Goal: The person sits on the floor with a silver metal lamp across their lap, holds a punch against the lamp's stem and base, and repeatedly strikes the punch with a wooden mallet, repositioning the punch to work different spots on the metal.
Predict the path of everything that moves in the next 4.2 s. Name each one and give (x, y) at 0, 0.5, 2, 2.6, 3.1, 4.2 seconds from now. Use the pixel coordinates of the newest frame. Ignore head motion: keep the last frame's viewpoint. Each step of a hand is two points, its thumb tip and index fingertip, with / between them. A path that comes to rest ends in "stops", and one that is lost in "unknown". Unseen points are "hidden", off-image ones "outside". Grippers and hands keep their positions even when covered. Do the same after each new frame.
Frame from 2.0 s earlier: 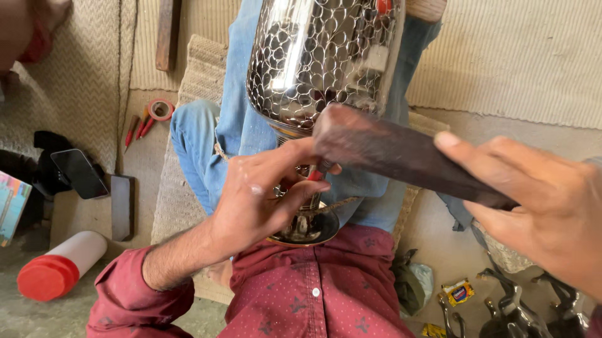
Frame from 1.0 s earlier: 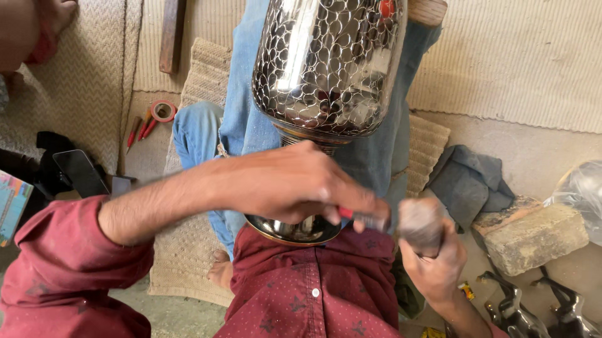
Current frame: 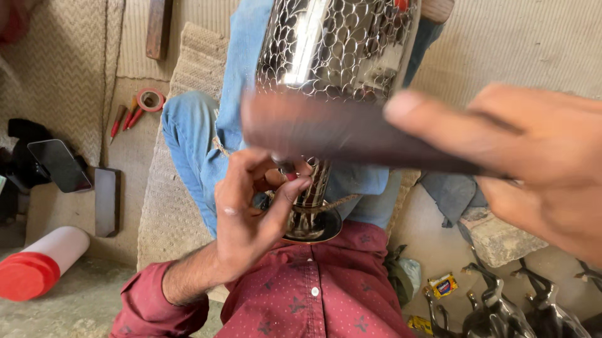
dark wooden mallet: (367, 134) (358, 165) (468, 235) (400, 144) (348, 157) (376, 141)
metal punch with red tape: (288, 170) hidden (364, 218) (317, 176) (286, 186) (284, 177)
left hand: (299, 179)/(278, 153) (291, 192)/(250, 168) (305, 213)/(381, 204) (312, 192)/(330, 158) (298, 187)/(284, 169) (298, 182)/(272, 175)
right hand: (484, 173)/(417, 108) (493, 191)/(376, 138) (411, 226)/(423, 215) (435, 190)/(455, 121) (454, 192)/(407, 122) (469, 189)/(420, 125)

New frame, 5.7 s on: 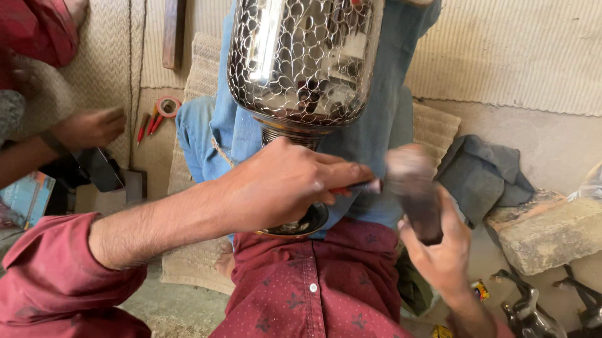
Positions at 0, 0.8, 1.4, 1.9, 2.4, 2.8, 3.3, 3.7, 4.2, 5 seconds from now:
dark wooden mallet: (416, 192) (405, 241) (497, 131) (383, 160) (407, 162) (417, 171) (478, 196) (393, 194) (409, 197) (535, 187)
metal punch with red tape: (356, 188) (355, 222) (298, 166) (284, 180) (292, 184) (329, 175) (365, 190) (229, 150) (240, 149) (367, 143)
left hand: (332, 198)/(373, 174) (328, 219)/(374, 219) (298, 185)/(299, 154) (295, 185)/(271, 164) (304, 185)/(289, 166) (325, 194)/(345, 155) (334, 201)/(383, 175) (256, 154)/(228, 130) (263, 148)/(247, 135) (334, 142)/(375, 123)
right hand: (405, 225)/(428, 210) (388, 226)/(407, 223) (432, 183)/(493, 134) (499, 200)/(409, 134) (506, 206)/(441, 146) (457, 205)/(465, 151) (417, 226)/(452, 206) (348, 229)/(375, 190) (337, 235)/(361, 212) (415, 212)/(457, 187)

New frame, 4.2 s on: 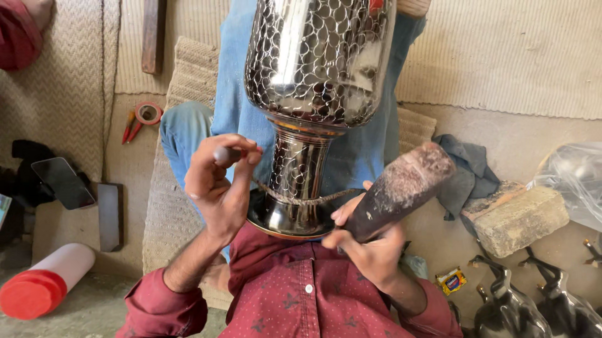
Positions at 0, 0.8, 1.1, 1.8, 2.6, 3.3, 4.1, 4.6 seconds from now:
dark wooden mallet: (395, 194) (501, 179) (509, 199) (528, 126) (450, 102) (470, 164) (518, 247) (467, 210)
metal punch with red tape: (230, 155) (366, 144) (362, 130) (365, 128) (336, 126) (391, 157) (395, 169) (392, 184)
left hand: (253, 153)/(239, 140) (333, 144)/(376, 124) (325, 140)/(364, 112) (321, 142)/(373, 111) (328, 141)/(338, 105) (338, 159)/(399, 131) (346, 165)/(406, 143) (352, 176)/(410, 167)
right hand: (329, 236)/(351, 211) (398, 208)/(434, 183) (423, 203)/(469, 180) (453, 185)/(524, 151) (509, 165)/(486, 105) (429, 203)/(484, 167) (449, 223)/(558, 244) (417, 214)/(480, 205)

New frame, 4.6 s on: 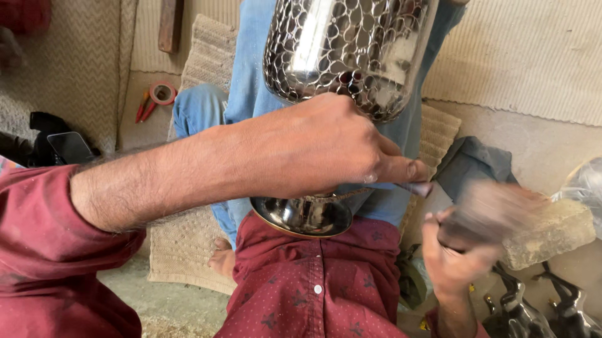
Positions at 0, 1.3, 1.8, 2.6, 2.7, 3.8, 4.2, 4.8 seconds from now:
dark wooden mallet: (484, 218) (578, 121) (469, 122) (480, 89) (489, 98) (496, 253) (524, 183) outside
metal punch with red tape: (410, 186) (395, 131) (353, 133) (330, 128) (343, 129) (412, 202) (381, 134) (383, 142)
left hand: (368, 173)/(431, 170) (338, 152)/(407, 110) (343, 144)/(356, 104) (338, 146)/(325, 111) (342, 146)/(340, 109) (355, 182)/(429, 182) (343, 154)/(396, 119) (342, 160)/(380, 117)
right hand: (430, 216)/(500, 214) (488, 175)/(520, 157) (518, 181)/(511, 130) outside/(541, 103) (598, 176)/(547, 114) (460, 230)/(480, 233) (480, 205)/(549, 184) (523, 173)/(553, 160)

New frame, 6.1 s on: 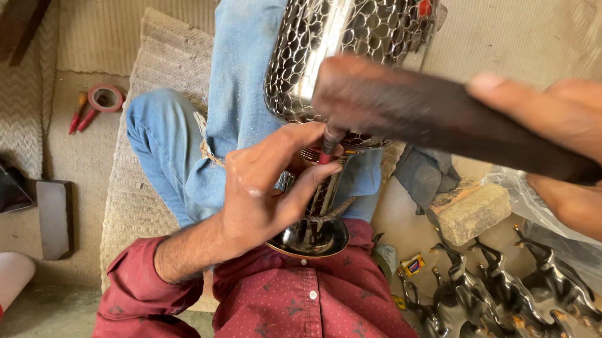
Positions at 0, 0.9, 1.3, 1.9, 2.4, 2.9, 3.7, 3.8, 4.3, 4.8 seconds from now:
dark wooden mallet: (447, 117) (446, 202) (450, 226) (565, 162) (496, 111) (462, 63) (487, 84) (464, 124) (457, 140) (550, 157)
metal punch with red tape: (329, 146) (386, 198) (390, 215) (374, 158) (352, 154) (321, 146) (334, 149) (338, 154) (338, 165) (378, 181)
left hand: (330, 162)/(323, 127) (321, 197)/(398, 178) (322, 202)/(405, 203) (337, 173)/(385, 135) (339, 168)/(363, 124) (328, 164)/(317, 123) (337, 168)/(324, 131) (338, 174)/(333, 132) (338, 179)/(344, 143) (351, 192)/(392, 166)
right hand: (536, 167)/(502, 94) (448, 215)/(490, 203) (445, 234)/(499, 212) (492, 200)/(527, 189) (499, 178)/(514, 120) (516, 135)/(480, 50) (565, 157)/(516, 83) (559, 165)/(526, 99) (531, 172)/(535, 162) (485, 210)/(530, 165)

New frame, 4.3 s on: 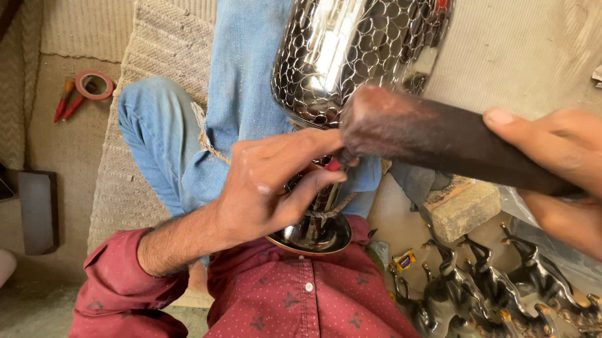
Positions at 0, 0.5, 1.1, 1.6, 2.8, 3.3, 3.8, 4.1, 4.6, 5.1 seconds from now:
dark wooden mallet: (451, 139) (543, 157) (542, 287) (479, 298) (486, 286) (469, 194) (536, 134) (422, 133) (480, 176) (398, 223)
metal punch with red tape: (339, 161) (378, 178) (381, 229) (403, 227) (373, 216) (335, 149) (307, 150) (319, 157) (356, 182) (355, 218)
left hand: (337, 175)/(345, 139) (350, 188)/(393, 163) (340, 214)/(408, 223) (350, 204)/(424, 221) (338, 211)/(406, 213) (332, 167)/(354, 127) (314, 169)/(302, 129) (322, 172)/(320, 127) (327, 188)/(375, 165) (320, 208)/(396, 209)
right hand: (522, 172)/(525, 162) (478, 208)/(524, 165) (451, 229)/(483, 234) (410, 237)/(448, 240) (414, 229)/(430, 236) (403, 206)/(456, 189) (471, 156)/(483, 157) (474, 176)/(454, 116) (442, 211)/(464, 191) (394, 226)/(426, 223)

